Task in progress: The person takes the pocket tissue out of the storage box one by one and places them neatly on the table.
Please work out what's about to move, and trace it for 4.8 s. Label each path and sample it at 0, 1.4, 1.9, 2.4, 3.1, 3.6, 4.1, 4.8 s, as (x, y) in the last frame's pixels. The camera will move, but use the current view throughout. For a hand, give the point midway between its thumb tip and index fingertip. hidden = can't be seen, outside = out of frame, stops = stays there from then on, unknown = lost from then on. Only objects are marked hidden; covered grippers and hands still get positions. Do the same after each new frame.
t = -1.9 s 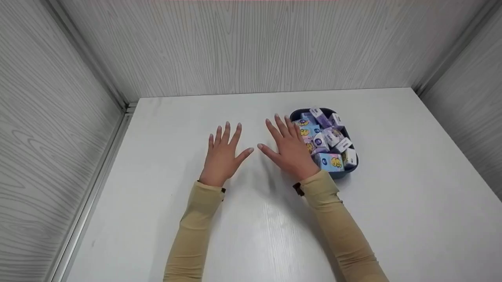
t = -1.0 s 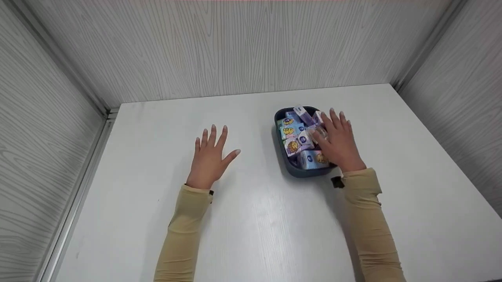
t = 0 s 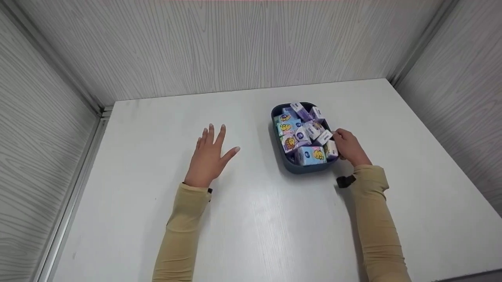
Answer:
purple tissue pack with round cartoon: (295, 139) (295, 139) (297, 139) (290, 134) (227, 145) (211, 156) (209, 154) (192, 134)
left hand: (228, 135) (285, 139) (291, 137) (285, 131) (222, 140) (208, 153) (205, 155) (190, 134)

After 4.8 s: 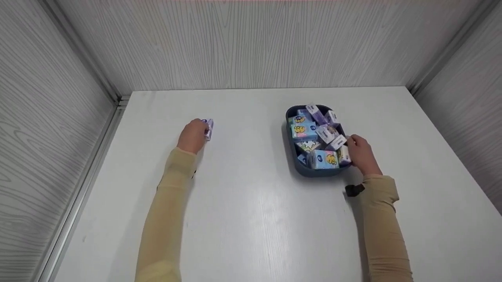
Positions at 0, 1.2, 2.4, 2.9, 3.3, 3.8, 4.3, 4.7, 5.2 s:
blue tissue pack with yellow cartoon: (324, 160) (324, 160) (313, 152) (266, 145) (243, 148) (235, 154) (235, 148) (228, 131) (222, 127)
left hand: (203, 129) (282, 139) (306, 154) (261, 147) (239, 150) (230, 159) (231, 151) (227, 137) (221, 131)

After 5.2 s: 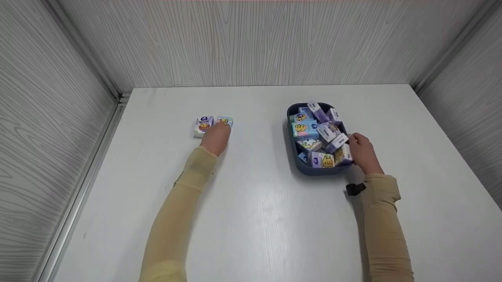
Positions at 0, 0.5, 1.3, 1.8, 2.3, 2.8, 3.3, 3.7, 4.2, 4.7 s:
blue and pink tissue pack: (304, 129) (304, 129) (304, 129) (307, 132) (308, 133) (272, 129) (249, 141) (249, 140) (247, 134) (239, 126)
left hand: (222, 128) (242, 127) (301, 125) (301, 129) (303, 128) (267, 128) (245, 138) (246, 145) (246, 143) (242, 135)

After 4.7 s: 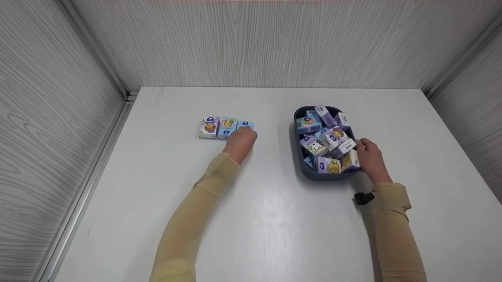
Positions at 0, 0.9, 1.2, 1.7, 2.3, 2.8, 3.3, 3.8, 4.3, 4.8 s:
purple tissue pack with cartoon figure: (328, 165) (328, 165) (328, 165) (328, 165) (328, 165) (332, 165) (333, 159) (305, 126) (281, 132) (261, 137)
left hand: (248, 137) (253, 133) (284, 128) (324, 157) (322, 160) (324, 161) (325, 152) (296, 127) (265, 137) (265, 148)

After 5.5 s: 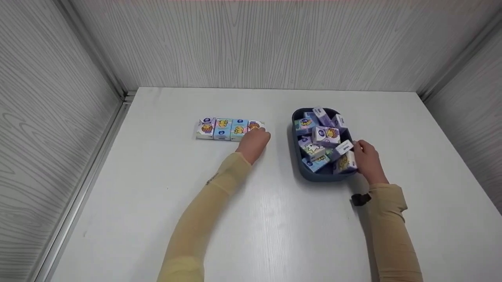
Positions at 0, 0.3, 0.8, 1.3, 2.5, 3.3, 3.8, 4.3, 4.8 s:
purple tissue pack with cartoon figure: (326, 136) (326, 136) (326, 136) (326, 136) (325, 135) (300, 124) (283, 139) (278, 153) (280, 150)
left hand: (261, 137) (262, 135) (279, 129) (316, 127) (317, 134) (292, 127) (277, 143) (271, 156) (277, 155)

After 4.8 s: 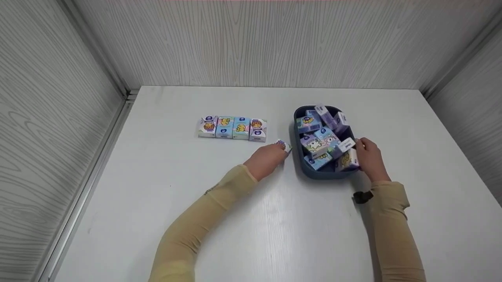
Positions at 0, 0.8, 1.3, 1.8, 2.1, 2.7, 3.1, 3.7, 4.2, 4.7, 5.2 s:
purple tissue pack with cartoon figure: (282, 147) (275, 128) (275, 126) (274, 130) stops
lavender tissue pack with white cartoon: (314, 145) (314, 145) (314, 145) (314, 145) hidden hidden hidden (307, 134) (259, 144) (224, 151) (208, 142)
left hand: (279, 152) (274, 133) (275, 132) (295, 124) (315, 137) (316, 148) (319, 146) (310, 141) (261, 149) (224, 161) (209, 152)

